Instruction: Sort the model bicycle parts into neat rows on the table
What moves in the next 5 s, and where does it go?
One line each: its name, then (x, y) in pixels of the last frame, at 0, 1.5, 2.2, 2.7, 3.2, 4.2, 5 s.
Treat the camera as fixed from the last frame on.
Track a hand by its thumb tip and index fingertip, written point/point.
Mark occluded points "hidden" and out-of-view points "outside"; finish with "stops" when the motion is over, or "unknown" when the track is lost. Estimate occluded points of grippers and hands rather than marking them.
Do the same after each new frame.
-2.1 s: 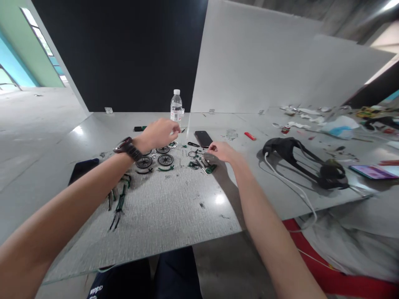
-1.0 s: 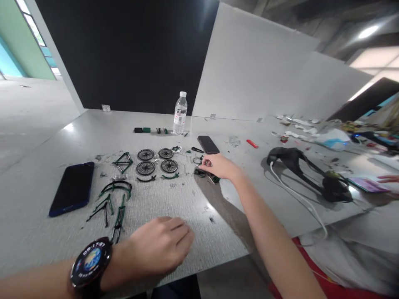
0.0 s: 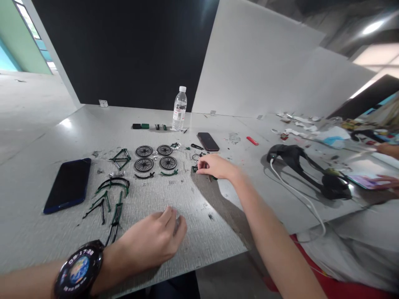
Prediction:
tiny silver screw: hidden hidden hidden hidden (195, 165) (153, 191) (145, 194)
left hand: (174, 230)/(182, 219) (175, 234)/(183, 221) (175, 234)/(183, 220) (174, 234)/(183, 221) (173, 234)/(183, 221) (176, 236)/(182, 222) (133, 201)/(134, 198)
right hand: (197, 173)/(201, 171) (198, 167)/(198, 168) (198, 170)/(199, 168) (203, 170)/(205, 166) (194, 166)/(198, 168) (153, 188)/(156, 191) (151, 196)/(150, 195)

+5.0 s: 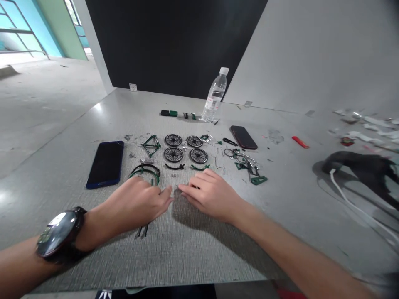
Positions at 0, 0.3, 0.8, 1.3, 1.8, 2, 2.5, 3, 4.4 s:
tiny silver screw: (176, 189) (175, 187) (174, 181) (173, 180) stops
left hand: (167, 195)/(166, 191) (169, 196)/(168, 188) (168, 191)/(168, 183) (168, 189)/(169, 180) (168, 189)/(169, 180) (168, 188)/(169, 180) (167, 187)/(165, 180) stops
right hand: (184, 192)/(181, 189) (182, 192)/(181, 189) (182, 188)/(179, 186) (182, 186)/(179, 184) (181, 186)/(180, 184) (181, 186)/(180, 185) (182, 187)/(181, 186) (181, 188)/(181, 187) (186, 184)/(184, 183)

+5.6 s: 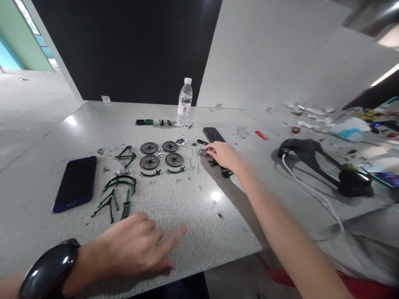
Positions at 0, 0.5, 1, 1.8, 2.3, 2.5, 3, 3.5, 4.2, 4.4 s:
tiny silver screw: hidden hidden (192, 165) (160, 186) (158, 184) (161, 179) hidden hidden hidden hidden
left hand: (170, 260)/(181, 230) (178, 242)/(184, 206) (179, 238)/(185, 207) (182, 239)/(182, 207) (184, 240)/(184, 207) (184, 241)/(186, 206) (184, 238)/(186, 204) (181, 235)/(184, 202) stops
right hand: (209, 150)/(204, 150) (213, 149)/(209, 152) (194, 165)/(195, 167) (160, 185)/(163, 188) (169, 185)/(163, 187) (170, 180)/(162, 180) (197, 149)/(191, 150) (196, 163)/(196, 165) (195, 165)/(196, 169) (195, 165)/(196, 168)

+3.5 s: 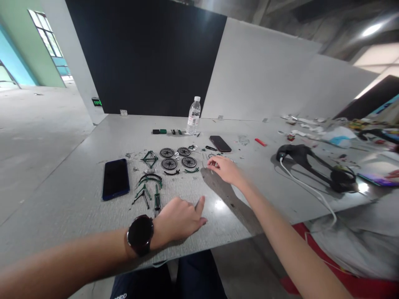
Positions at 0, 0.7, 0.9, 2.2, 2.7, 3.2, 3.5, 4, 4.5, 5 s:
tiny silver screw: hidden (206, 167) (206, 167) (182, 177) stops
right hand: (209, 165)/(209, 167) (208, 167)/(209, 170) (208, 167)/(209, 170) (190, 179)/(184, 178) stops

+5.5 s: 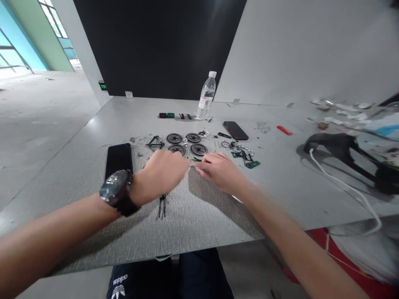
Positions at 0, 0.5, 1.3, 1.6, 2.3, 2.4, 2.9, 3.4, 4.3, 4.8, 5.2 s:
thin silver rod: hidden hidden hidden hidden hidden hidden hidden hidden (220, 146) (216, 158) (216, 154)
left hand: (179, 167)/(175, 173) (184, 168)/(178, 172) (185, 169)/(179, 172) (184, 169)/(180, 171) (183, 168)/(176, 171) (185, 169)/(180, 172) (224, 252)/(212, 233) (217, 258)/(210, 239) (221, 253)/(210, 243) stops
right hand: (201, 168)/(197, 170) (199, 169)/(194, 168) (198, 169)/(193, 169) (197, 170)/(194, 169) (199, 169)/(194, 168) (200, 169)/(195, 169) (198, 170)/(191, 167) (198, 169)/(192, 168) (221, 146)/(221, 148) (216, 158)/(218, 160) (233, 138)/(233, 141)

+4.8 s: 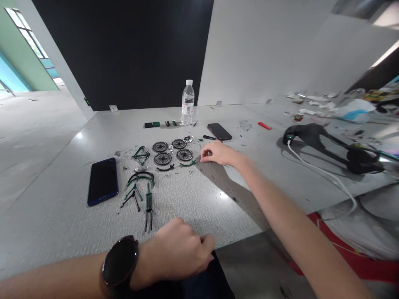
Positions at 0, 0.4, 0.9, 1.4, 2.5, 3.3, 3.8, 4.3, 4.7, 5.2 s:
small silver bicycle fitting: hidden hidden hidden hidden hidden (204, 156) (182, 185) (179, 188) stops
right hand: (201, 161)/(203, 162) (214, 139)/(215, 143) (231, 142)/(230, 142) (225, 149)/(224, 150) unknown

